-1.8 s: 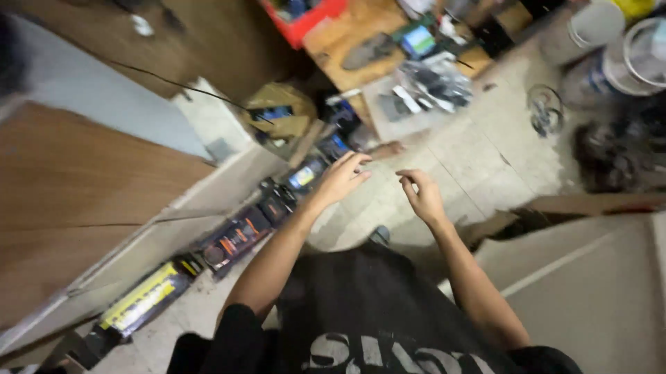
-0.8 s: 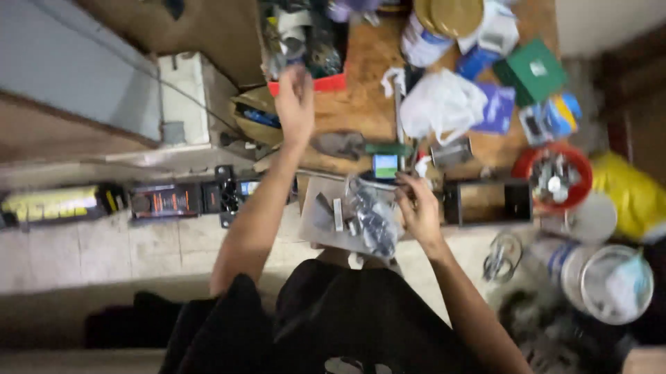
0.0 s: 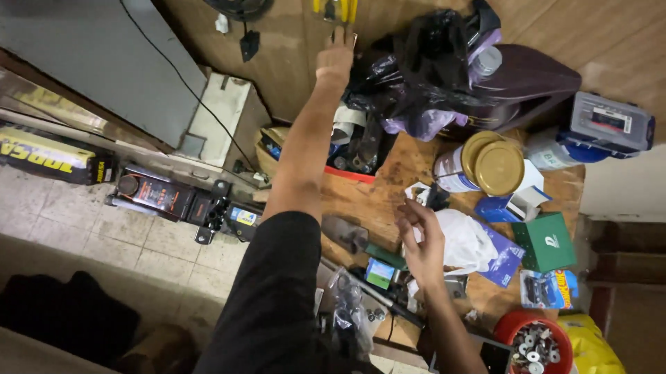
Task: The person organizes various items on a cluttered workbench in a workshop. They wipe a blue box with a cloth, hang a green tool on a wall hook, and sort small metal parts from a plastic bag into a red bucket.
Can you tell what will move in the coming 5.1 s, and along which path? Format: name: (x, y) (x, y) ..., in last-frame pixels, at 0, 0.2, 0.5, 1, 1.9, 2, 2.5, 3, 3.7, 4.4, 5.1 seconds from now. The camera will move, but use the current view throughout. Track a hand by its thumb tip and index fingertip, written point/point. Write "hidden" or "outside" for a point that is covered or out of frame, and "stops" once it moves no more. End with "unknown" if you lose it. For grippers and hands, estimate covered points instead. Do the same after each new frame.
small black box with white edges: (353, 42) (349, 54) (343, 50) (417, 271) outside outside outside outside outside stops
left hand: (340, 56)/(349, 26) (334, 68)/(345, 35) (340, 67)/(338, 37) (417, 271)/(418, 232) outside outside outside outside outside (505, 327)/(505, 304) (452, 258)/(450, 248)
right hand: (405, 219)/(408, 201) (404, 225)/(407, 208) (408, 225)/(409, 210) (416, 280)/(433, 254) outside outside outside outside outside (538, 327)/(546, 318) (490, 269)/(523, 247)

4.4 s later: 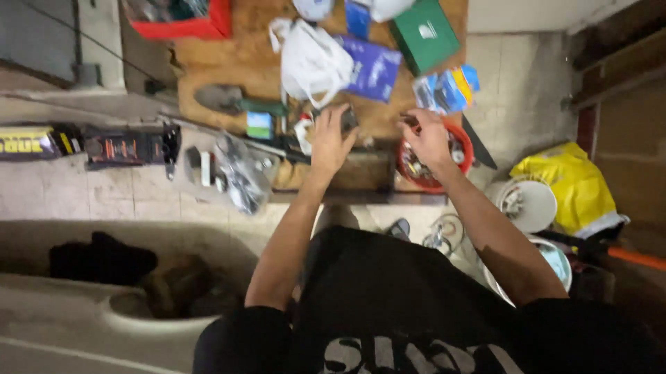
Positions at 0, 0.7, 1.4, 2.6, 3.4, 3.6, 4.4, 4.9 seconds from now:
purple-blue IR100 product box: (367, 69) (367, 69) (356, 80) (441, 21) (445, 27) stops
small blue carton: (358, 18) (358, 18) (358, 18) (356, 15) (379, 46) stops
left hand: (358, 130)/(348, 105) (314, 88)/(310, 78) (343, 78)/(320, 72) (367, 18)/(347, 1) (377, 54)/(375, 29) (378, 48)/(376, 31) (374, 52)/(375, 40) (373, 52)/(368, 54)
right hand: (398, 124)/(405, 112) (365, 91)/(390, 54) (368, 80)/(386, 68) (445, 43)/(448, 38) (392, 61)/(383, 36) (390, 47)/(388, 28) (386, 54)/(388, 45) (388, 58)/(387, 54)

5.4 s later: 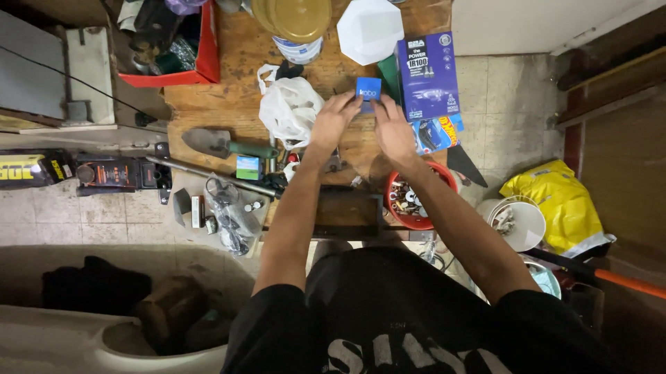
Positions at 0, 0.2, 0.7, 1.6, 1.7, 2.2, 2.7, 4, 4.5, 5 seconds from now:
dirty white cloth: (504, 220) (504, 220) (504, 220) (504, 220) (504, 220) (504, 220) (504, 220) (576, 241) (638, 316) (546, 201)
left hand: (359, 109)/(362, 97) (360, 111)/(362, 94) (317, 163)/(311, 149) (302, 150)/(291, 109) (352, 171)/(350, 129) (491, 274)/(511, 260) (523, 242)/(525, 234) (528, 251)/(520, 239) (594, 284)/(596, 285) (510, 203)/(505, 193)
right hand: (377, 117)/(371, 102) (376, 125)/(371, 102) (391, 139)/(392, 129) (367, 149)/(363, 160) (388, 162)/(374, 166) (508, 273)/(516, 269) (509, 225)/(509, 223) (584, 266)/(606, 264) outside/(657, 317) (577, 189)/(556, 188)

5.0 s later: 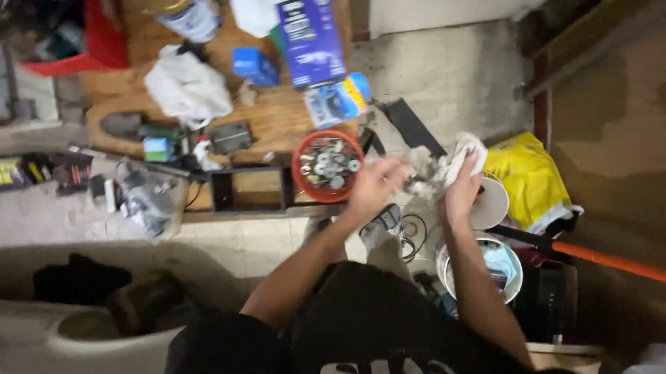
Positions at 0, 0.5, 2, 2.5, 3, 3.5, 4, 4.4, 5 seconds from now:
purple-blue IR100 product box: (310, 42) (310, 42) (296, 29) (296, 35) (285, 29) (280, 27) outside outside (297, 34)
dirty white cloth: (450, 166) (381, 80) (340, 18) (361, 31) (348, 18) outside (315, 91) (283, 11) (437, 70)
left hand: (405, 169)/(404, 159) (295, 85)/(295, 84) (260, 74)/(242, 40) (269, 83)/(258, 45) (258, 90)/(240, 51) (239, 98)/(223, 59) (254, 92)/(234, 58) (242, 72)/(221, 43) (225, 85)/(234, 53)
right hand: (472, 149)/(465, 153) (377, 50)/(393, 51) (298, 48)/(316, 29) (322, 76)/(336, 26) (304, 60)/outside outside (271, 135)/(305, 135) (232, 100)/(224, 67) (445, 65)/(437, 56)

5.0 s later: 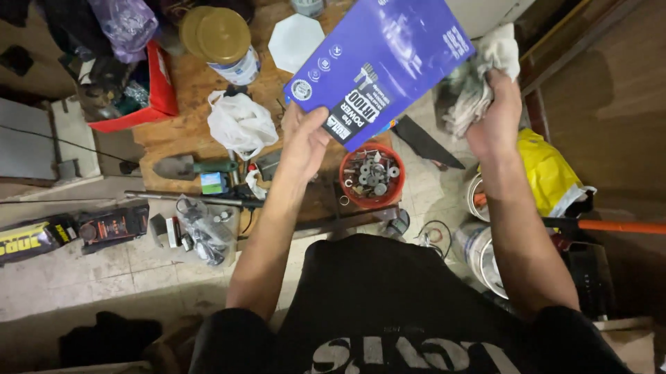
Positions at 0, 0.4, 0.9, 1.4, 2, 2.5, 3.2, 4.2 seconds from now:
purple-blue IR100 product box: (377, 64) (415, 72) (469, 42) (465, 37) (434, 47) (415, 99) (414, 102) (392, 59)
dirty white cloth: (481, 78) (426, 156) (437, 130) (384, 137) (352, 60) (380, 45) (373, 60) (390, 148)
left hand: (326, 110)/(322, 86) (327, 49)/(356, 48) (436, 132)/(420, 85) (349, 135)/(344, 114) (359, 79)/(321, 23) (391, 53)/(403, 20) (372, 94)/(376, 66) (382, 121)/(386, 122)
right hand: (491, 72)/(482, 67) (489, 100)/(446, 74) (499, 87)/(472, 75) (514, 61)/(478, 46) (436, 114)/(463, 77) (428, 136)/(430, 118) (436, 121)/(440, 119) (381, 114)/(433, 82)

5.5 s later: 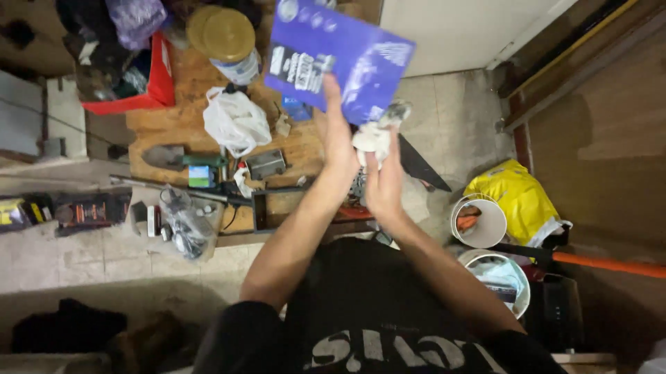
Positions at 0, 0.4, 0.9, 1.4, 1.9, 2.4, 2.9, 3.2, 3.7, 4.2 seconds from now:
purple-blue IR100 product box: (338, 60) (352, 122) (342, 95) (370, 91) (369, 99) (353, 79) (348, 72) (370, 95) (347, 97) (356, 137)
dirty white cloth: (377, 135) (404, 133) (403, 137) (428, 99) (432, 53) (407, 80) (389, 99) (415, 61) (402, 88) (337, 75)
left hand: (330, 60)/(335, 66) (344, 131)/(343, 125) (341, 113)/(334, 104) (351, 126)/(354, 122) (326, 114)/(327, 109) (324, 107)/(327, 98) (316, 86)/(311, 77) (343, 114)/(327, 91) (323, 94)/(323, 88) (332, 113)/(341, 110)
right hand: (372, 148)/(390, 121) (421, 162)/(398, 128) (410, 125)/(415, 98) (420, 96)/(429, 80) (426, 59)/(426, 47) (403, 100)/(400, 84) (391, 106)/(384, 93) (427, 41)/(420, 30) (400, 100)/(388, 99) (338, 78)/(337, 62)

